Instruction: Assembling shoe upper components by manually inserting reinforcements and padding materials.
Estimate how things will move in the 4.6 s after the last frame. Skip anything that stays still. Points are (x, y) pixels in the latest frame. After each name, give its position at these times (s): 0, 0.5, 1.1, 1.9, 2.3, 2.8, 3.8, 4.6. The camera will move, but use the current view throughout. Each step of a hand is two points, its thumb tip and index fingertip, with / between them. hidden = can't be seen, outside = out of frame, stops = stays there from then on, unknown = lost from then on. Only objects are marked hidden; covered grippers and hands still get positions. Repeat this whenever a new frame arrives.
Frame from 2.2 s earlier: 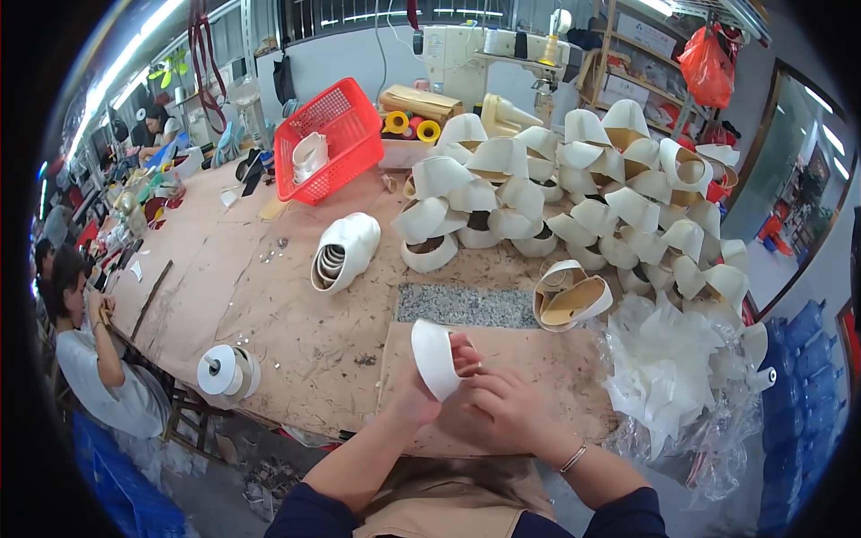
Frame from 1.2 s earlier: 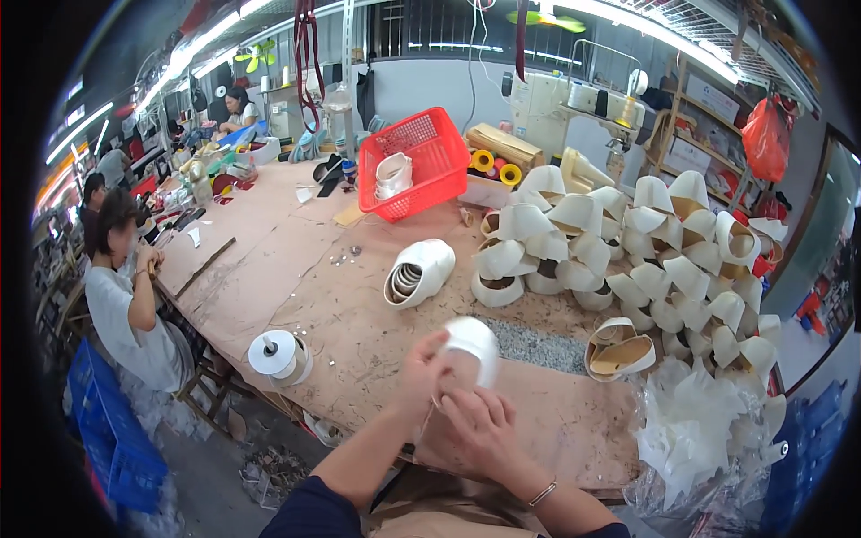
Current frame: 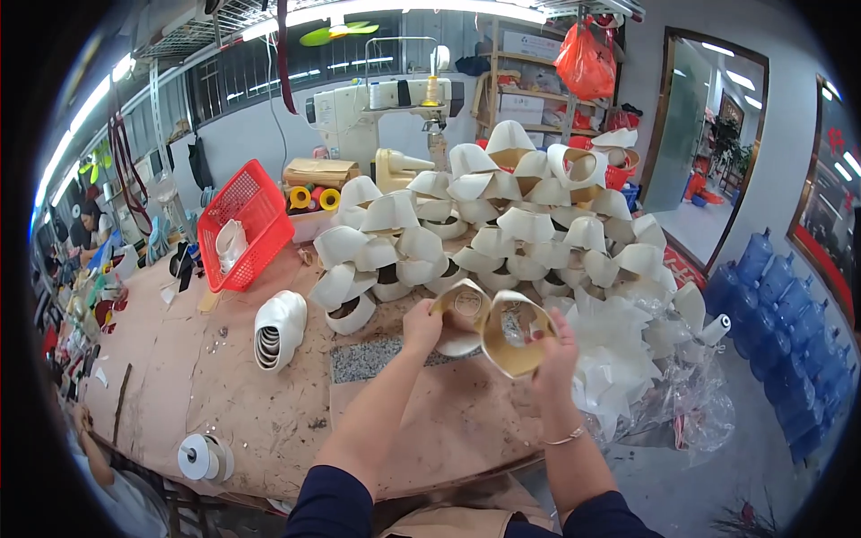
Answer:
white satin shoe upper: (517, 335) (492, 357) (475, 378) stops
thin white reinforcement piece: hidden hidden (654, 346) (642, 337) (634, 340) (639, 340) (597, 357) (510, 406)
left hand: (438, 306)/(437, 302) (473, 304)/(468, 293) (658, 349)/(655, 337) (641, 344)/(637, 339) (635, 346)/(627, 341) (636, 346)/(624, 340) (585, 363)/(575, 357) (493, 413)/(485, 402)
right hand: (547, 326)/(552, 308) (497, 414)/(495, 396) (660, 334)/(654, 338) (669, 334)/(666, 338) (645, 329)/(653, 322) (646, 324)/(645, 329) (649, 333)/(651, 331) (643, 349)/(651, 332)

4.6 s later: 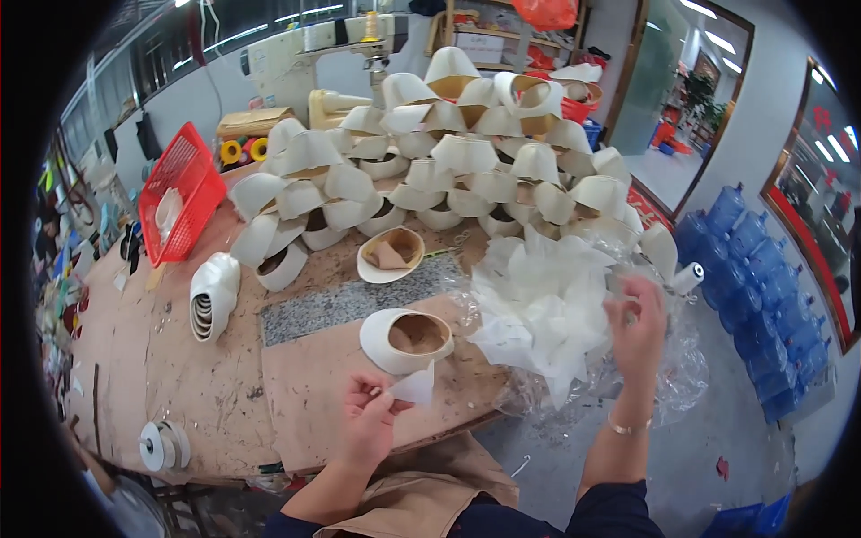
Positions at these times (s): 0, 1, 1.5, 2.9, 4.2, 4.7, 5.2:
white satin shoe upper: (406, 339) (406, 339) (328, 384) (347, 384) (339, 388) (328, 374) (289, 395)
thin white reinforcement piece: (413, 386) (259, 396) (255, 475) (318, 433) hidden hidden hidden
left hand: (392, 395)/(380, 380) (246, 403)/(242, 395) (221, 460)/(217, 457) (307, 441)/(297, 428) (268, 440)/(257, 415) (213, 434)/(243, 414) (251, 431)/(263, 417)
right hand: (598, 310)/(611, 288) (430, 352)/(439, 340) (306, 409)/(282, 403) (336, 435)/(336, 408) (318, 442)/(313, 440) (298, 366)/(296, 371) (261, 425)/(254, 418)

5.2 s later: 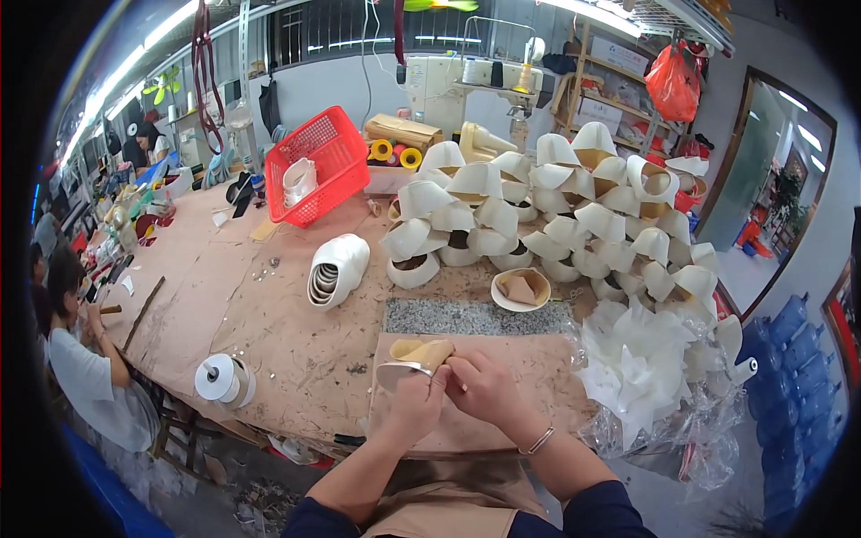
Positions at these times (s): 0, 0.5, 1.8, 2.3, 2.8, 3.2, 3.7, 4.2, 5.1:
white satin shoe upper: (414, 363) (445, 356) (481, 346) (476, 349) (468, 341) (468, 342) (487, 349) (523, 349) (489, 356)
left hand: (445, 368)/(449, 361) (437, 370)/(452, 380) (419, 354)/(447, 346) (458, 384)/(454, 381) (455, 374)/(450, 377) (458, 372)/(455, 374) (485, 384)/(484, 382) (492, 371)/(489, 371) (463, 378)/(461, 379)
right hand: (453, 365)/(456, 356) (479, 370)/(474, 370) (495, 379)/(488, 371) (495, 397)/(496, 391) (487, 372)/(488, 368) (481, 371)/(484, 366) (504, 370)/(499, 355) (499, 396)/(500, 378) (476, 399)/(475, 380)

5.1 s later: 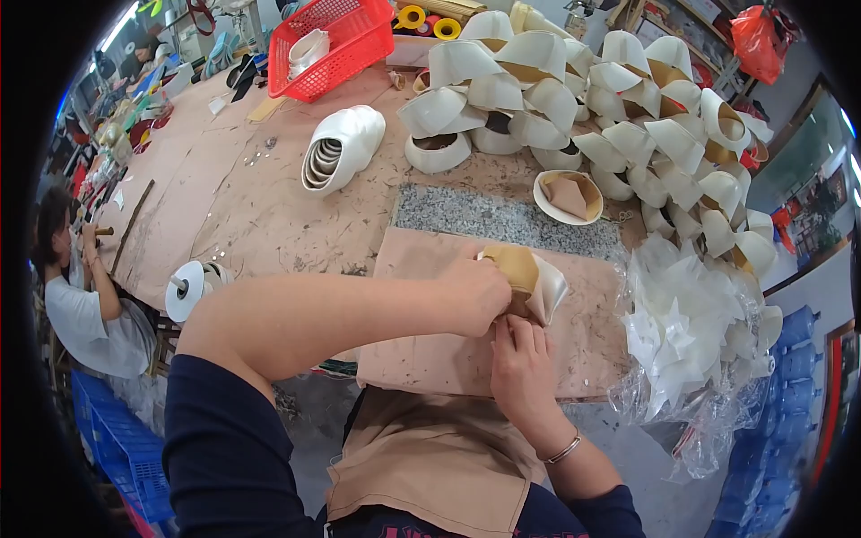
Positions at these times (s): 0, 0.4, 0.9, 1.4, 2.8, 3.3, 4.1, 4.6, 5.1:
white satin shoe upper: (526, 284) (499, 280) (492, 269) (480, 285) (458, 286) (438, 269) (448, 292) (440, 300) (458, 288)
left hand: (484, 313)/(481, 314) (455, 312)/(451, 308) (451, 309)/(453, 303) (438, 314)/(432, 314) (476, 354)/(469, 307) (469, 353)/(468, 333) (428, 365)/(435, 341) (460, 409)/(441, 338) (480, 397)/(459, 332)
right hand: (500, 348)/(502, 320) (490, 348)/(491, 322) (471, 336)/(471, 314) (469, 343)/(470, 321) (497, 357)/(502, 328) (488, 270)/(478, 264) (469, 333)/(478, 316) (462, 322)/(467, 312) (502, 322)/(505, 317)

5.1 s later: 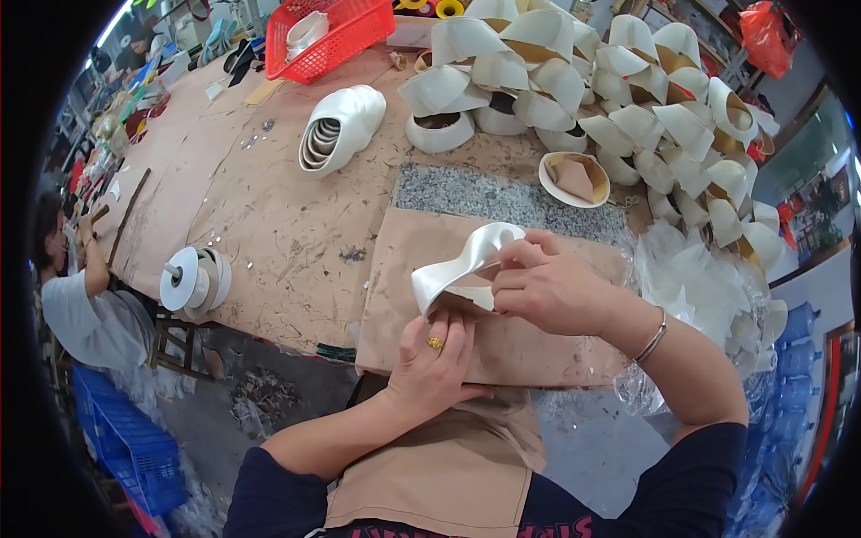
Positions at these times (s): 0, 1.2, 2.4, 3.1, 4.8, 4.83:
white satin shoe upper: (464, 273) (500, 283) (515, 335) (493, 333) (450, 332) (449, 334)
left hand: (484, 389)/(465, 320) (513, 382)/(507, 314) (497, 351)/(491, 326) (434, 335)/(445, 323) (450, 378)/(430, 297) (451, 379)/(432, 296)
right hand: (511, 310)/(514, 304) (533, 303)/(533, 297) (528, 329)/(523, 311) (556, 325)/(552, 317) (432, 290)/(440, 277) (435, 291)/(443, 278)

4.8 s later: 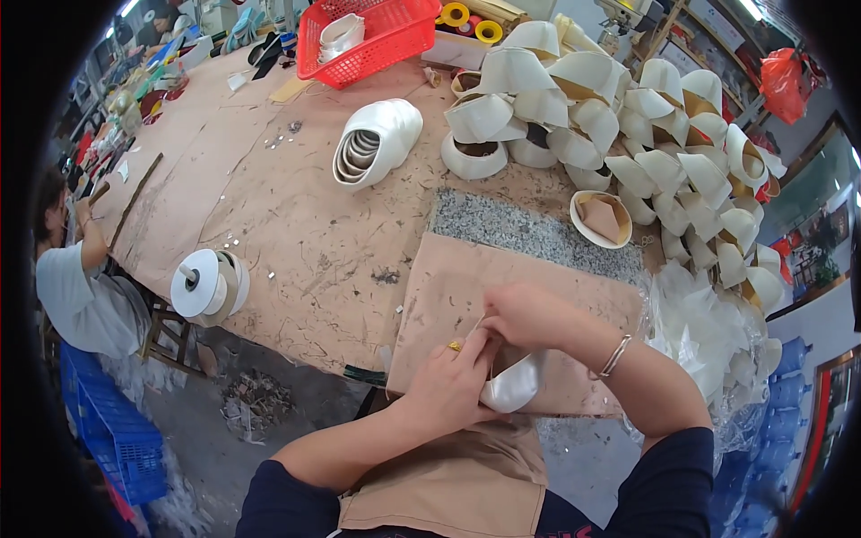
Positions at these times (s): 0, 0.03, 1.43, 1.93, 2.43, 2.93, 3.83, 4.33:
white satin shoe upper: (509, 373) (508, 375) (545, 341) (552, 338) (594, 330) (712, 345) (404, 283) (408, 90)
white satin shoe upper: (600, 218) (600, 218) (600, 218) (600, 218) (600, 218) (600, 218) (600, 218) (610, 196)
left hand: (506, 416)/(493, 339) (509, 417)/(496, 339) (503, 337)/(537, 321) (520, 333)/(551, 322) (548, 261)/(561, 247) (585, 301)/(590, 290) (368, 248)/(364, 187) (363, 96)/(356, 77)
right hand: (491, 331)/(498, 317) (494, 332)/(500, 319) (557, 319)/(546, 293) (566, 311)/(557, 273) (599, 342)/(601, 304) (623, 412)/(644, 400) (514, 425)/(530, 404) (688, 221)/(697, 215)

